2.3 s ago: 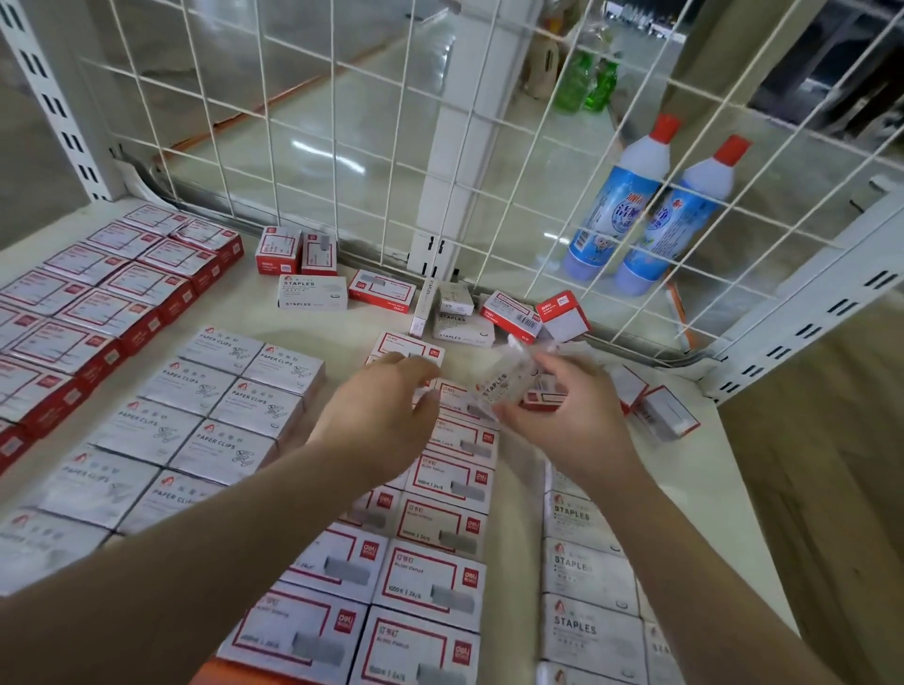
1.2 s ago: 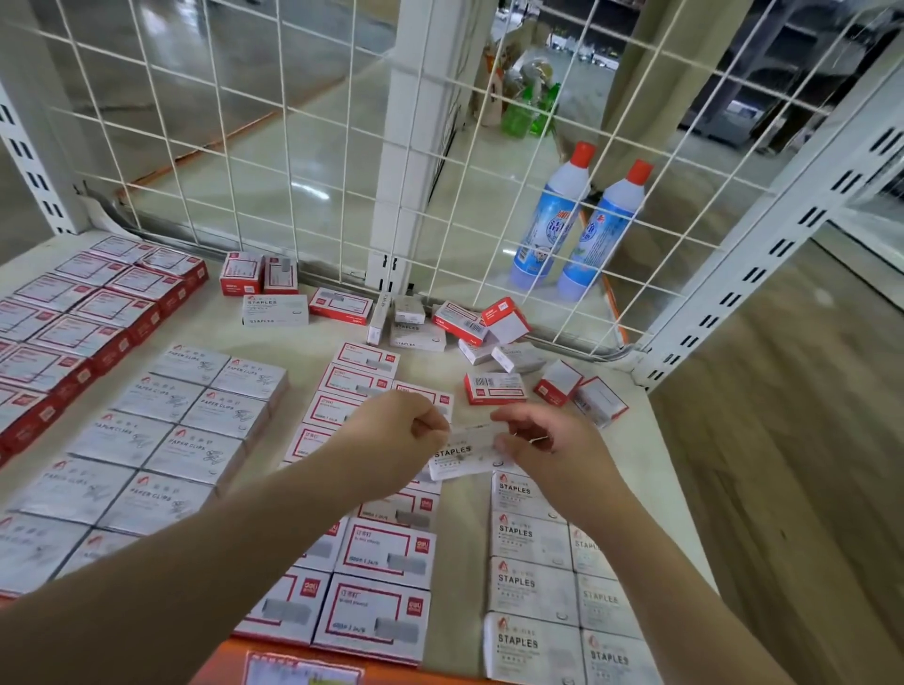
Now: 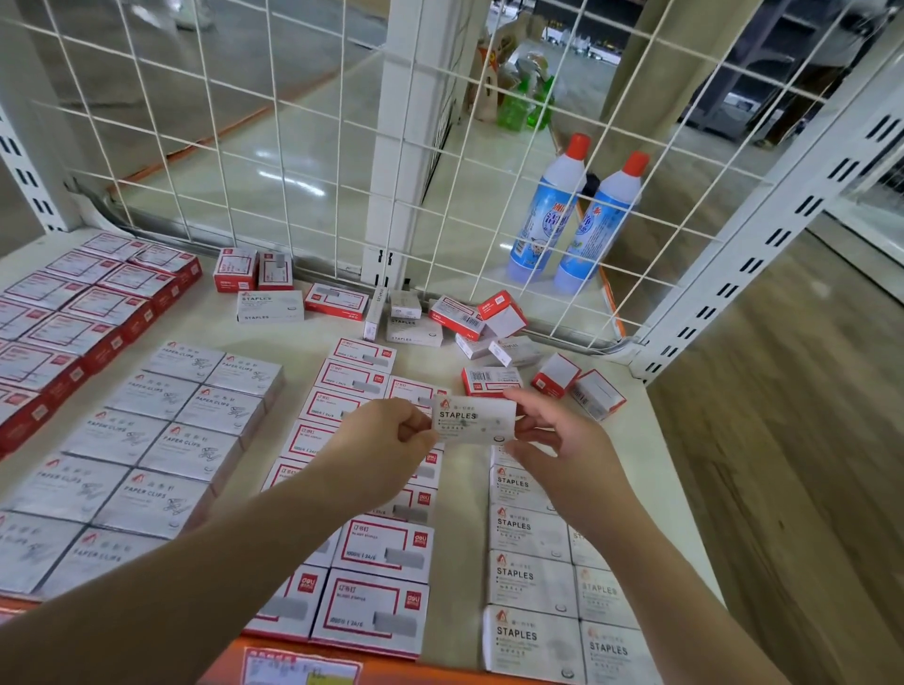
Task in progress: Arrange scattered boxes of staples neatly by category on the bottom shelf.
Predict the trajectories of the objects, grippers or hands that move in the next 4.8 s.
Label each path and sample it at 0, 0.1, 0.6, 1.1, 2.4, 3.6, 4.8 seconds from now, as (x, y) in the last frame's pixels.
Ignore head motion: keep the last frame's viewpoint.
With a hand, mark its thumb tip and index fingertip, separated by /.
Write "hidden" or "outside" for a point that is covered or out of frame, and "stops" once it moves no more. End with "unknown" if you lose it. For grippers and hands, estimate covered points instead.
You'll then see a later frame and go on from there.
white staples box: (473, 419) (476, 421) (514, 425) (547, 414) (523, 419) (511, 416) (511, 416)
flat red and white staples box: (492, 380) (492, 380) (492, 380) (492, 380) (492, 380) (477, 382) (485, 417)
left hand: (435, 424)/(439, 430) (440, 424)/(441, 434) (455, 407)/(464, 390) (516, 448)/(523, 422) (520, 452)/(521, 434) (439, 406)/(447, 379) (456, 385)/(454, 370)
right hand: (504, 440)/(491, 384) (506, 440)/(492, 382) (538, 449)/(529, 413) (567, 425)/(561, 422) (541, 433)/(536, 399) (486, 389)/(490, 370) (490, 438)/(500, 406)

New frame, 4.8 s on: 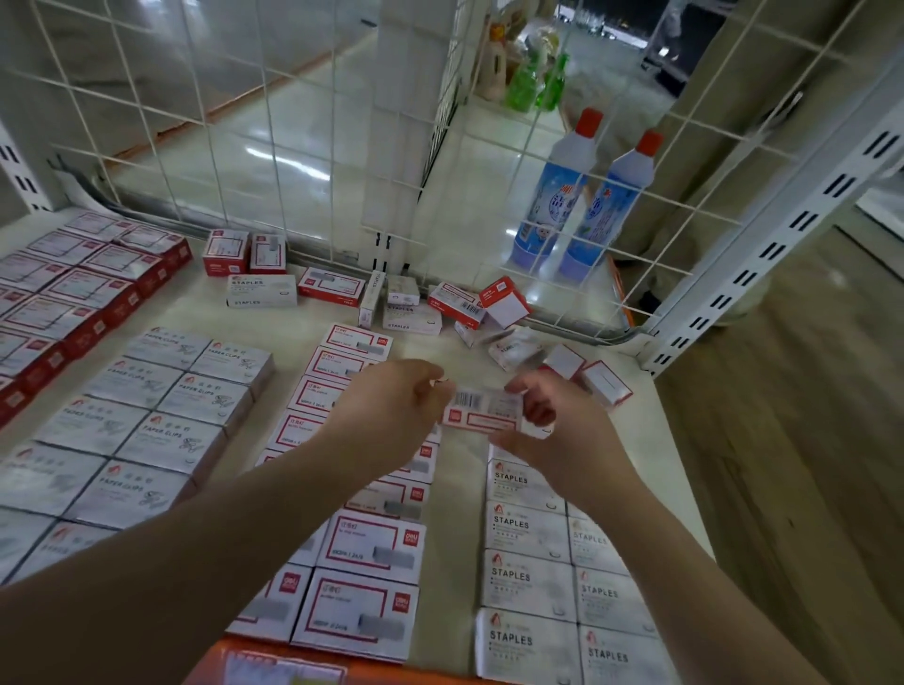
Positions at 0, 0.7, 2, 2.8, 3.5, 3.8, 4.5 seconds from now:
flat red and white staples box: (483, 410) (483, 445) (478, 453) (487, 434) (490, 438) (491, 432) (468, 364)
left hand: (453, 376)/(451, 359) (458, 423)/(471, 405) (480, 410)/(484, 396) (452, 396)/(456, 382) (455, 435)/(454, 414) (454, 438)/(453, 408) (403, 392)/(413, 351)
right hand: (488, 432)/(499, 398) (513, 425)/(500, 440) (504, 440)/(526, 428) (505, 459)/(500, 446) (501, 463)/(511, 413) (507, 459)/(516, 411) (477, 384)/(489, 354)

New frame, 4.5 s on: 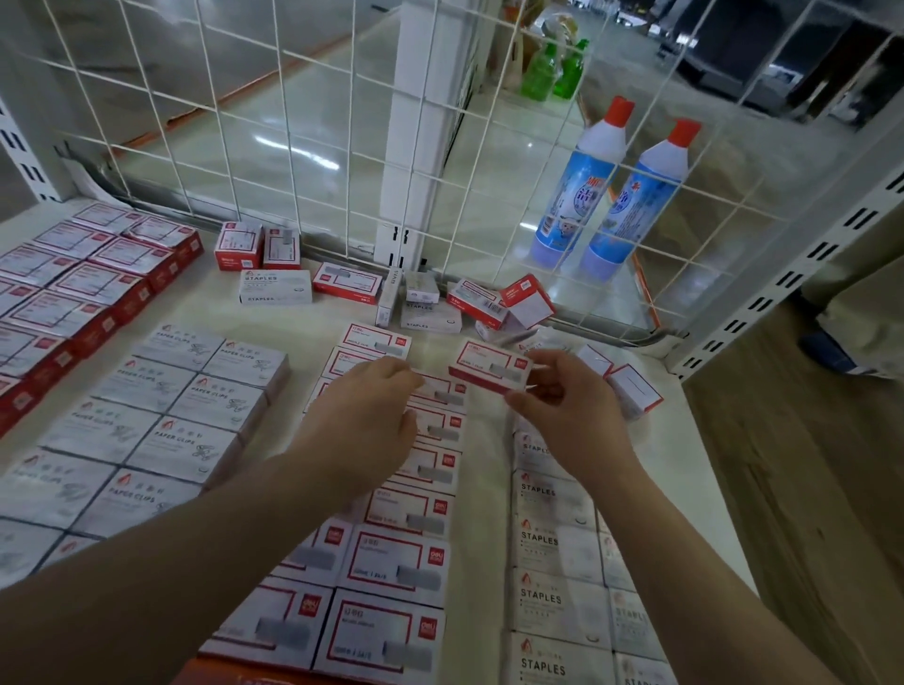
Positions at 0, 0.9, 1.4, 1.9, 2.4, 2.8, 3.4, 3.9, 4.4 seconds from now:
flat red and white staples box: (492, 367) (438, 359) stops
small red and white box: (631, 391) (631, 391) (631, 391) (631, 391) (632, 391) (644, 405) (584, 463) (556, 438) (546, 494)
left hand: (424, 396)/(433, 352) (416, 372)/(425, 354) (432, 377)/(432, 344) (565, 443)/(577, 406) (601, 458)/(599, 425) (580, 452)/(591, 398) (594, 456)/(595, 401) (534, 415)/(530, 407) (529, 456)/(525, 445)
right hand: (501, 389)/(515, 357) (464, 354)/(456, 356) (493, 366)/(492, 339) (630, 418)/(621, 405) (633, 405)/(650, 387) (640, 408)/(654, 405) (611, 448)/(599, 447) (558, 490)/(548, 466) (567, 461)/(560, 433)

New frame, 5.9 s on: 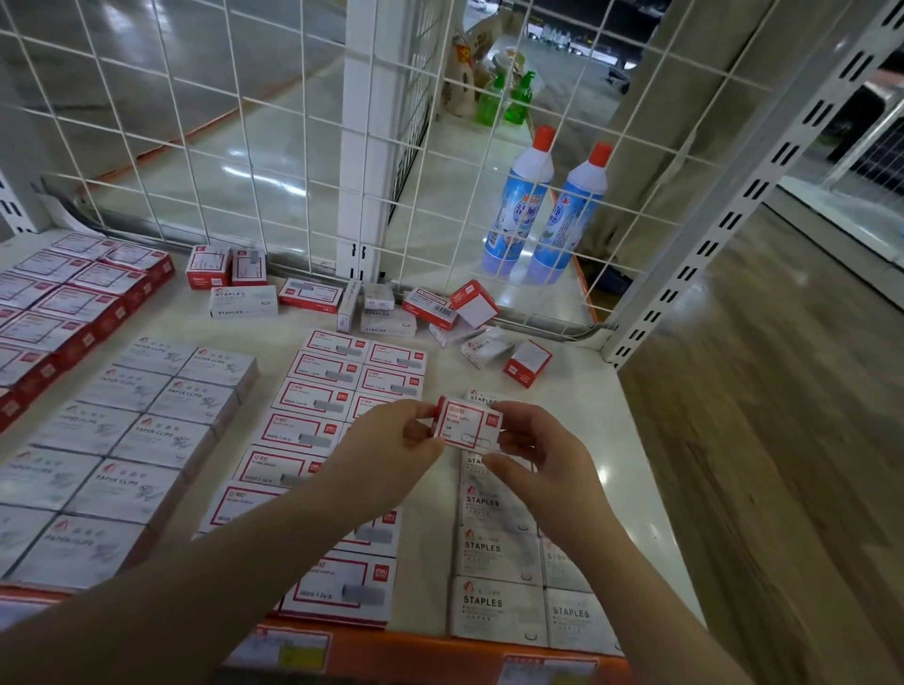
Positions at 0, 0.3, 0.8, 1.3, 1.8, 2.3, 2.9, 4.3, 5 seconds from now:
small red and white box: (468, 425) (466, 405) (371, 350) (233, 333) (51, 348) outside outside outside outside
left hand: (450, 429)/(449, 403) (438, 422)/(438, 382) (236, 412)/(259, 385) (45, 351)/(86, 331) outside outside outside outside outside
right hand: (478, 455)/(485, 408) (472, 431)/(482, 395) (375, 365)/(386, 345) (235, 343)/(262, 312) (48, 355)/(92, 316) outside outside outside outside

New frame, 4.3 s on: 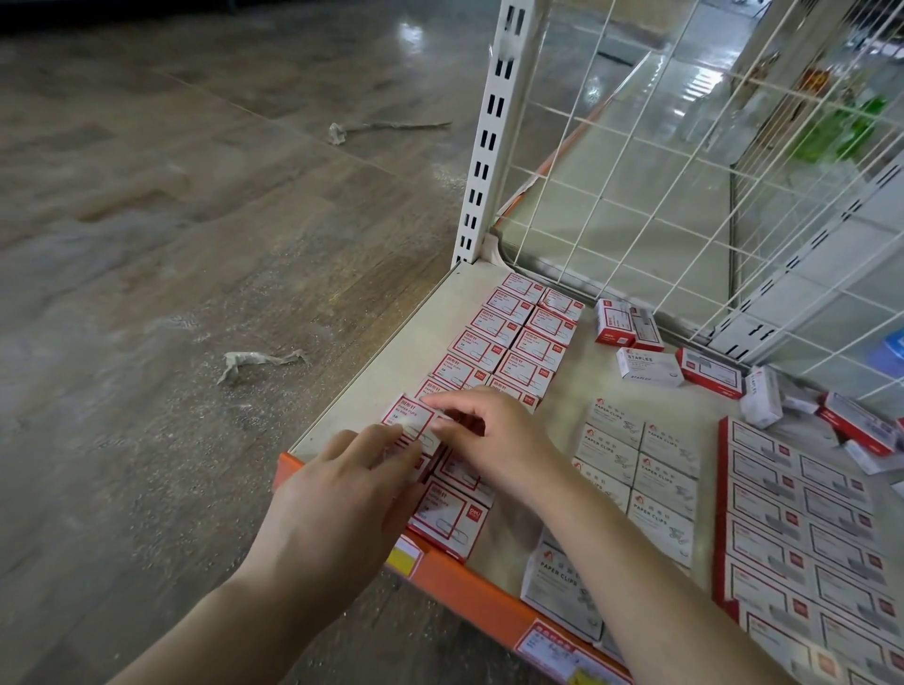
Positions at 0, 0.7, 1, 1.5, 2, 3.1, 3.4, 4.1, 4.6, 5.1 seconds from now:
small red and white box: (614, 321) (614, 321) (614, 321) (614, 321) (614, 321) (614, 321) (614, 321) (618, 318) (659, 339) (653, 431)
left hand: (416, 483)/(417, 464) (413, 486)/(414, 463) (414, 488)/(413, 463) (430, 476)/(412, 462) (417, 490)/(413, 475) (641, 427)/(636, 391) (633, 416)/(624, 406) (630, 416)/(633, 398) (641, 411)/(649, 386) (609, 429)/(603, 442)
right hand: (429, 411)/(415, 384) (434, 415)/(419, 391) (433, 415)/(415, 389) (433, 413)/(415, 388) (502, 400)/(479, 380) (682, 396)/(677, 379) (644, 341)/(654, 334) (605, 324)/(627, 340) (671, 348)/(675, 347) (667, 458)/(678, 403)

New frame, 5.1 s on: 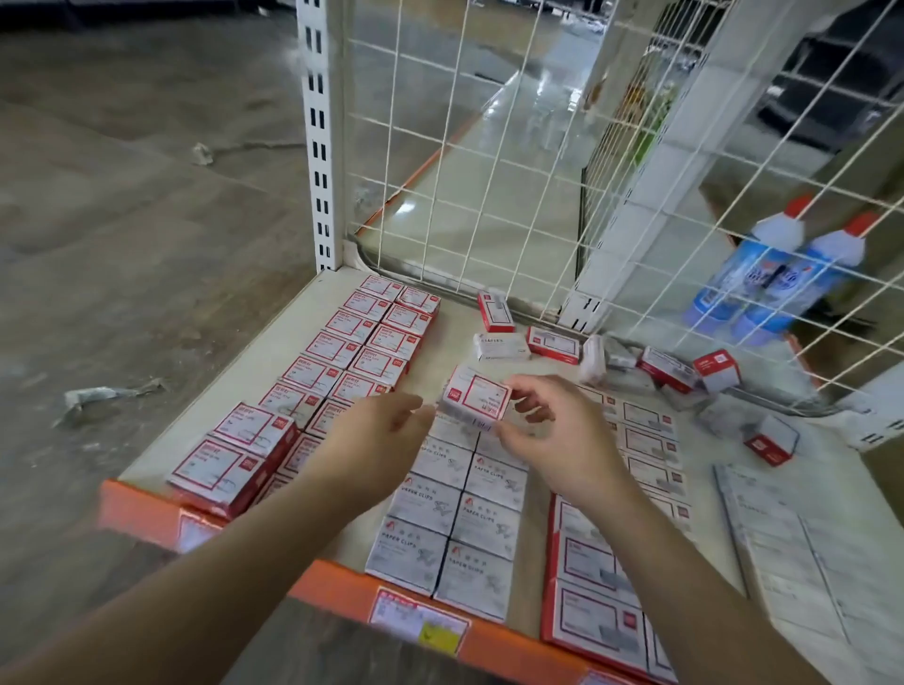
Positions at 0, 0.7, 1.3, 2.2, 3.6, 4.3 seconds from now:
small red and white box: (476, 397) (460, 448) (472, 419) (454, 414) (311, 482) (284, 502)
left hand: (432, 401)/(437, 414) (438, 429)/(447, 429) (455, 445)/(451, 429) (422, 414)/(424, 384) (233, 484)/(249, 473) (235, 499)/(259, 492)
right hand: (488, 418)/(494, 370) (483, 425)/(464, 395) (492, 401)/(482, 365) (463, 448)/(468, 391) (302, 513)/(335, 489) (277, 536)/(308, 501)

